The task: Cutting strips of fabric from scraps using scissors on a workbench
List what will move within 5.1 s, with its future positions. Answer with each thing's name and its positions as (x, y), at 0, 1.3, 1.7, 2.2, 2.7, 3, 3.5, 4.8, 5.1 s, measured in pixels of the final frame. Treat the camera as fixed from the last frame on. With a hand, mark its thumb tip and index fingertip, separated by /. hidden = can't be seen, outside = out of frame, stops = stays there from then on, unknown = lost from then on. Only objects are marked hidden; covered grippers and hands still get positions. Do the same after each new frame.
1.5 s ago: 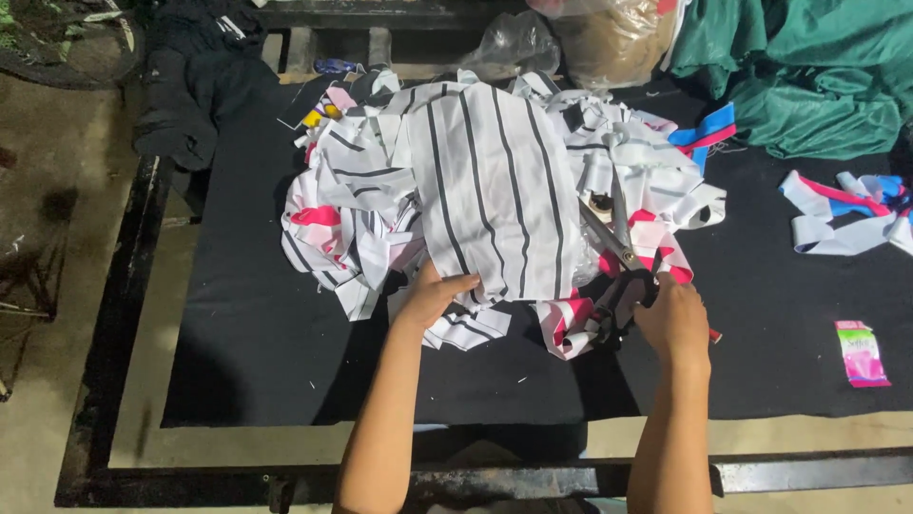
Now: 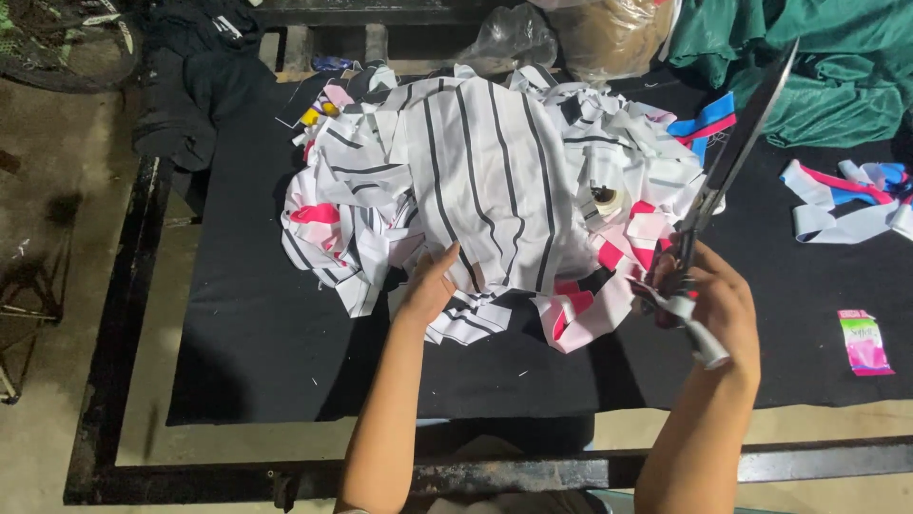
large tailor scissors: (703, 207) (544, 386) (543, 383) (530, 368) (519, 355) (512, 349) (508, 330) (503, 328) (500, 325)
left hand: (456, 247)/(464, 235) (460, 246)/(459, 248) (457, 246)/(457, 242) (452, 246)/(451, 243) (451, 249)/(456, 240) (454, 250)/(461, 241) (472, 252)/(465, 274) (471, 269)/(456, 272) (466, 258)/(459, 251)
right hand: (687, 273)/(667, 255) (557, 405)/(561, 433) (558, 413)/(557, 431) (556, 427)/(529, 395) (570, 431)/(514, 377) (546, 414)/(504, 376) (532, 401)/(504, 357) (520, 391)/(494, 363) (520, 391)/(509, 385)

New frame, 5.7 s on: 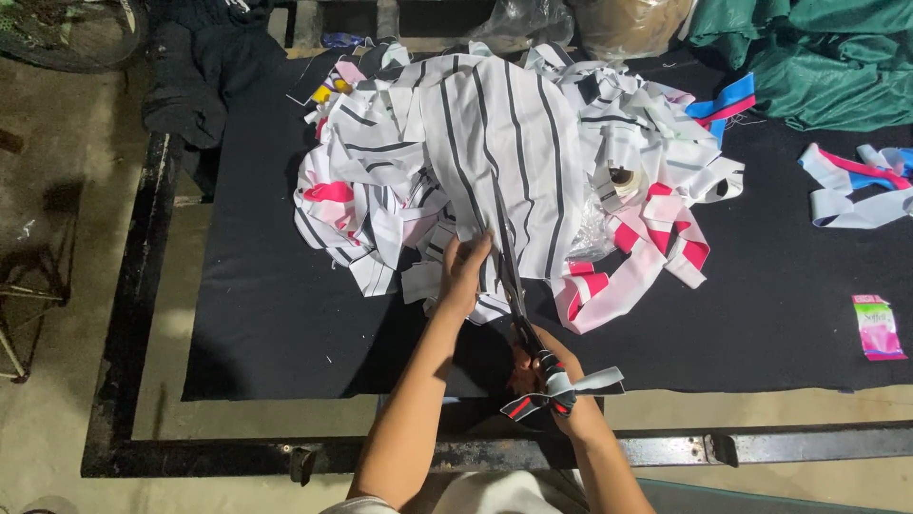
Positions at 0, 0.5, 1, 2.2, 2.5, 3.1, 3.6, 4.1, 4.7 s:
large tailor scissors: (515, 303) (508, 300) (512, 304) (513, 303) (514, 303) (513, 303) (513, 303) (541, 341) (667, 226)
left hand: (486, 236)/(480, 237) (473, 236)/(476, 225) (480, 237)/(488, 244) (478, 239)/(485, 239) (478, 240)/(487, 240) (479, 240)/(487, 235) (479, 243)/(485, 233) (460, 228)/(451, 251) (436, 222)/(435, 234)
right hand: (546, 358)/(528, 367) (529, 354)/(516, 359) (535, 366)/(506, 333) (523, 356)/(506, 332) (521, 359)/(508, 333) (521, 358)/(508, 335) (519, 359)/(507, 336) (558, 416)/(543, 378) (656, 300)/(683, 255)

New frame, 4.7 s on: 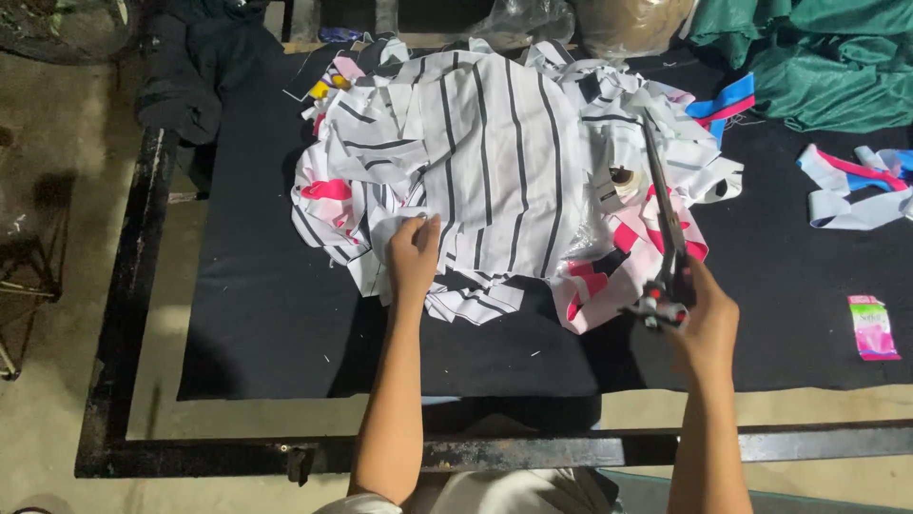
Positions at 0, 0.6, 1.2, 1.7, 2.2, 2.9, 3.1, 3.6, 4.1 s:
large tailor scissors: (669, 228) (653, 212) (680, 221) stops
white fabric piece with black stripes: (496, 166) (499, 166) (493, 173) (499, 197) (508, 84) (499, 158) (502, 162) (503, 169) (509, 164)
left hand: (435, 222)/(434, 233) (449, 220)/(441, 223) (452, 223)/(457, 227) (486, 255)/(484, 254) (443, 165)/(441, 167) (477, 227)/(473, 251) (464, 226)/(475, 238) (490, 212)/(474, 210) (496, 217)/(484, 212)
right hand: (656, 300)/(683, 256) (642, 266)/(652, 241) (584, 235)/(578, 233) (619, 228)/(603, 215) (637, 154)/(624, 132) (589, 226)/(596, 222) (586, 227)/(598, 220) (587, 228)/(604, 213) (604, 220)/(603, 230)

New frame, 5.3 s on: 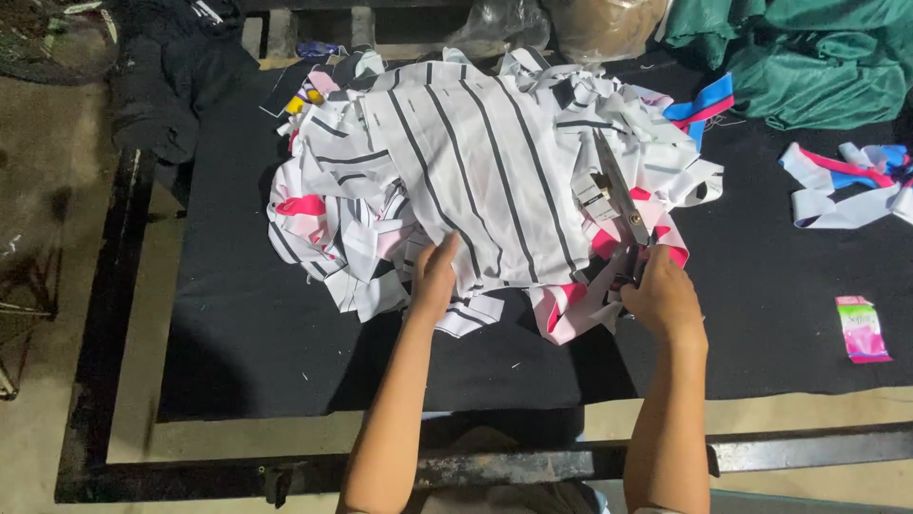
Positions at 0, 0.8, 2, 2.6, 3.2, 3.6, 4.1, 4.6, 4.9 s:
large tailor scissors: (632, 223) (630, 233) (510, 376) (486, 393) (472, 364) (459, 347) (457, 336) stops
white fabric piece with black stripes: (485, 178) (480, 182) (477, 186) (473, 186) stops
left hand: (459, 234)/(450, 242) (462, 234)/(448, 228) (446, 236)/(453, 254) (437, 238)/(433, 274) (438, 246)/(448, 237) (444, 249)/(448, 234) (443, 250)/(447, 238) (440, 253)/(442, 243) (438, 253)/(440, 244)
right hand: (634, 294)/(648, 265) (622, 284)/(640, 242) (588, 416)/(503, 395) (522, 438)/(493, 426) (493, 424)/(477, 383) (487, 397)/(475, 362) (486, 389)/(478, 354) stops

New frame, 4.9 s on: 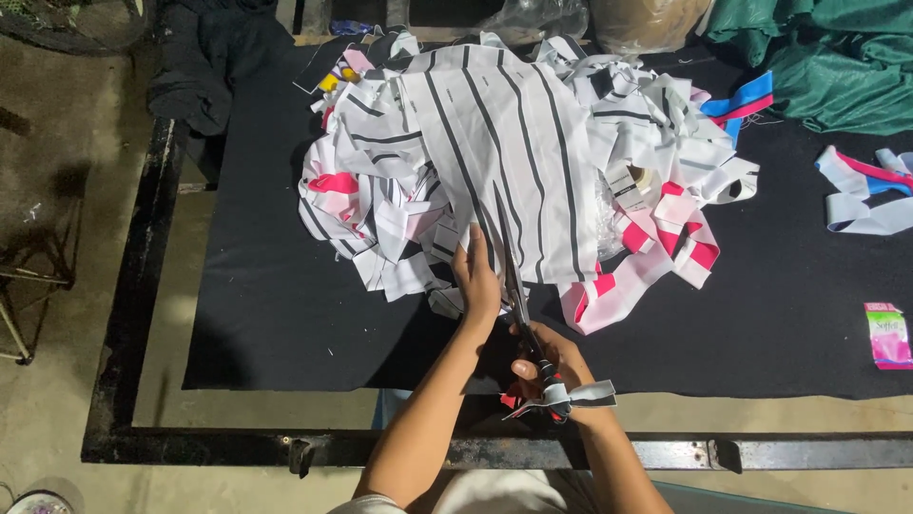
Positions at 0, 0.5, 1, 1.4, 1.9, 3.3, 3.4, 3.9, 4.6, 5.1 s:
large tailor scissors: (516, 301) (516, 301) (520, 301) (517, 298) (518, 299) (699, 229) (687, 219) (672, 234) stops
white fabric piece with black stripes: (504, 166) (504, 166) (507, 167) (507, 167) (505, 167) (509, 169) (507, 169) (509, 166) (509, 167) (524, 231)
left hand: (472, 230)/(469, 224) (472, 231)/(471, 225) (482, 255)/(489, 248) (478, 248)/(485, 239) (476, 245)/(484, 237) (452, 214)/(440, 221) (452, 212)/(447, 215) (468, 216)/(468, 203) (467, 206)/(459, 216) (498, 294)/(500, 297)
right hand: (513, 363)/(507, 337) (513, 360)/(506, 339) (522, 359)/(508, 338) (521, 357)/(510, 340) (521, 350)/(513, 335) (662, 284)/(707, 276) (661, 279)/(701, 259) (665, 280)/(690, 269) (594, 258)/(602, 258) (649, 302)/(638, 283)

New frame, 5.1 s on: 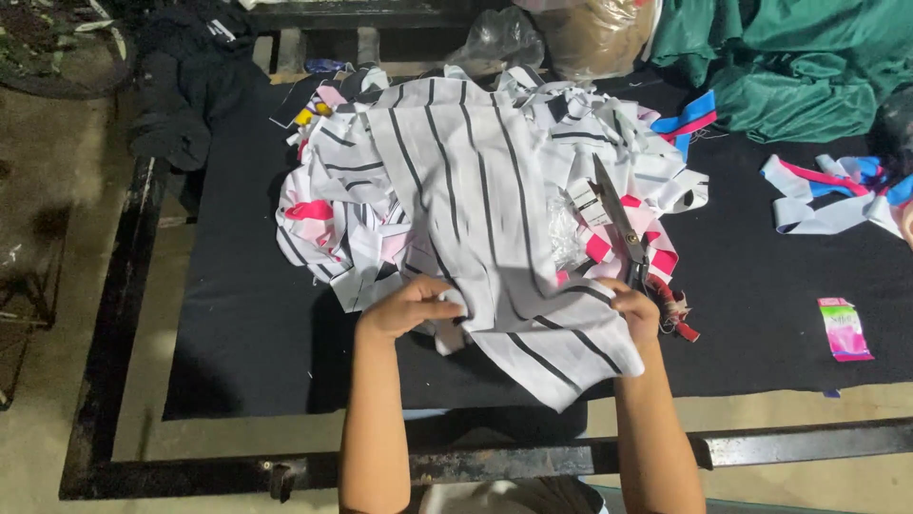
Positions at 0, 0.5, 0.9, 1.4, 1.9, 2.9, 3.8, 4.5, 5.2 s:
white fabric piece with black stripes: (492, 243) (542, 107) (473, 185) stops
left hand: (466, 304)/(468, 306) (427, 108)/(430, 110) (441, 232)/(419, 228) (475, 253)/(459, 221) (471, 252)/(459, 220) (473, 290)/(465, 236) (484, 292)/(471, 221) (481, 286)/(471, 238) (463, 266)/(458, 239)
right hand: (617, 305)/(605, 287) (644, 151)/(626, 149) (564, 239)/(560, 237) (511, 272)/(519, 252) (489, 284)/(493, 274) (530, 278)/(495, 241) (507, 274)/(494, 272) (488, 277)/(489, 287) (473, 264)/(480, 259)

